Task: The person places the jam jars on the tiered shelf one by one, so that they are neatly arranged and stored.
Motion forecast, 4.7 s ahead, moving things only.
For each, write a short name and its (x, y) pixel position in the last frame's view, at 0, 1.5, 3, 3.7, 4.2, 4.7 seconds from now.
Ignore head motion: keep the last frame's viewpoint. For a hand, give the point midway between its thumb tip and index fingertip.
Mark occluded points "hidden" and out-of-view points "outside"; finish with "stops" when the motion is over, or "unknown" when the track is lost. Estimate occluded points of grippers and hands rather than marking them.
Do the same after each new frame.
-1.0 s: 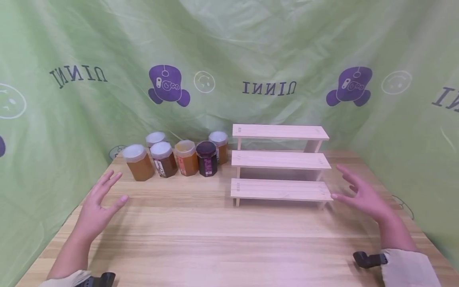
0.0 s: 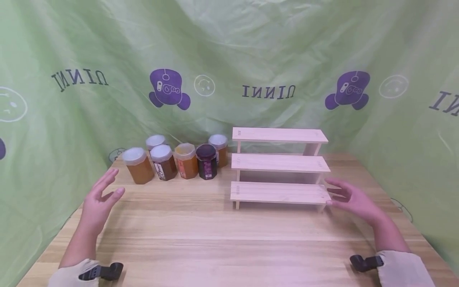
left hand: (118, 180) (122, 166) (131, 155) stops

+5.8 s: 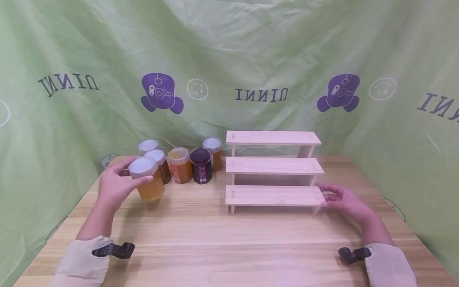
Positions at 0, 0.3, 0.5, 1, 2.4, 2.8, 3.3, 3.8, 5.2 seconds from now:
golden jam jar with white lid: (148, 179) (155, 178) (160, 178) (171, 175) (199, 168) (209, 165) (221, 163) (230, 160) (266, 138)
left hand: (141, 166) (147, 166) (153, 165) (166, 163) (196, 156) (206, 152) (219, 149) (229, 145) (267, 121)

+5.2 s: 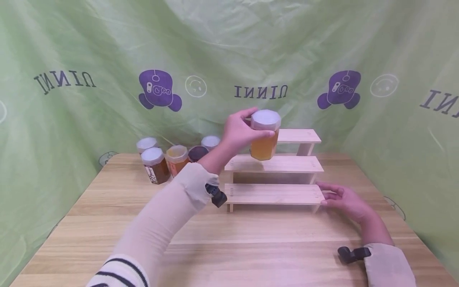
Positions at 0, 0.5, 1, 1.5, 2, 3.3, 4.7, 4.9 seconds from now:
golden jam jar with white lid: (265, 136) (277, 127) (282, 122) (283, 121) (286, 120) (293, 118) stops
left hand: (266, 119) (279, 111) (283, 108) (277, 118) (280, 122) (290, 130) (254, 140) (247, 142)

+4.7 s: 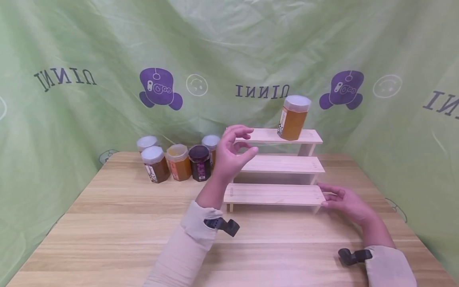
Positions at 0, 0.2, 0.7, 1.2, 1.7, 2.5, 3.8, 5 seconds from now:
left hand: (255, 140) (248, 142) (233, 148) (216, 148) (192, 149) (160, 152) (146, 157) (149, 156)

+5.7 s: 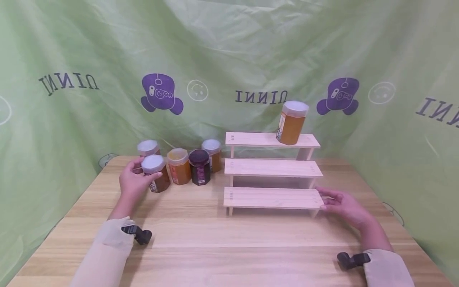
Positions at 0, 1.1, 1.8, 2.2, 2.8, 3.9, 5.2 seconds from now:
brown jam jar with white lid: (156, 174) (156, 174) (166, 171) (173, 169) (182, 166) (206, 159) (230, 142)
left hand: (149, 166) (149, 165) (160, 160) (166, 159) (176, 155) (200, 145) (228, 128)

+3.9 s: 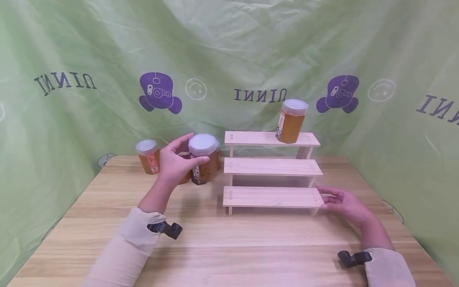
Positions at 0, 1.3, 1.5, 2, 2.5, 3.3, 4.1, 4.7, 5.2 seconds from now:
brown jam jar with white lid: (204, 159) (229, 141) (232, 137) (239, 126) (238, 124) (240, 122) stops
left hand: (199, 144) (226, 127) (231, 123) (237, 111) (237, 109) (235, 114) (236, 118) (221, 120) (210, 126)

